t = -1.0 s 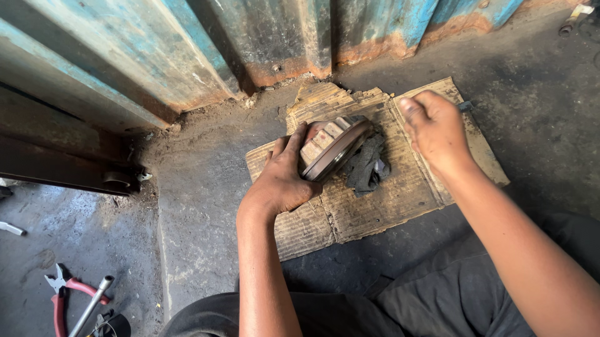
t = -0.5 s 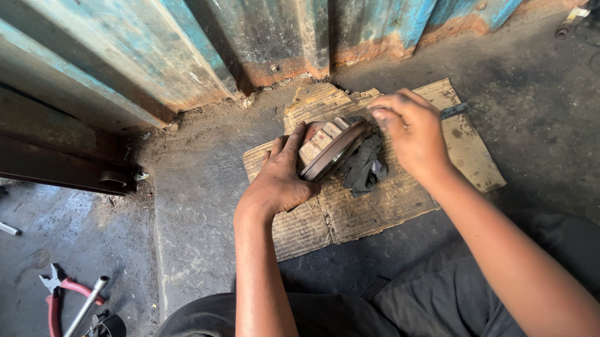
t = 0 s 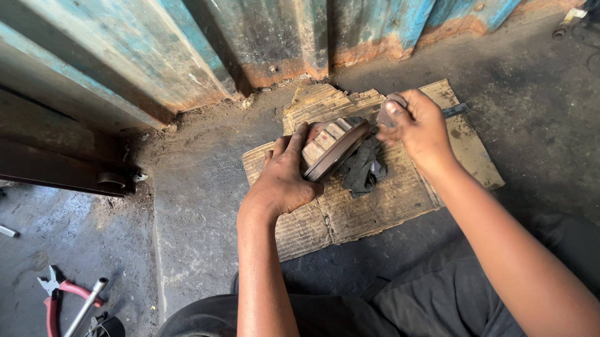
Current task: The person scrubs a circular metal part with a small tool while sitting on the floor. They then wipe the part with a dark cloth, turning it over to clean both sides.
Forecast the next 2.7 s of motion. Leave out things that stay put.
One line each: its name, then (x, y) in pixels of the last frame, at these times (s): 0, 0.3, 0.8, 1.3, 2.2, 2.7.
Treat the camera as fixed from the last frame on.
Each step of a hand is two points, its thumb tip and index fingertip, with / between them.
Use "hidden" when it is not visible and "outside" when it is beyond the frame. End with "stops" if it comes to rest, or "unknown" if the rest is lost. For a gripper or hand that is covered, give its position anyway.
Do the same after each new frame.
small worn abrasive piece: (390, 109) (387, 106) (400, 109) (397, 107) (369, 126) (372, 125)
right hand: (388, 105)/(386, 107) (382, 118)/(382, 108) (409, 93)/(402, 116) (396, 107)/(394, 91) (379, 128)/(376, 122) (387, 125)/(383, 126)

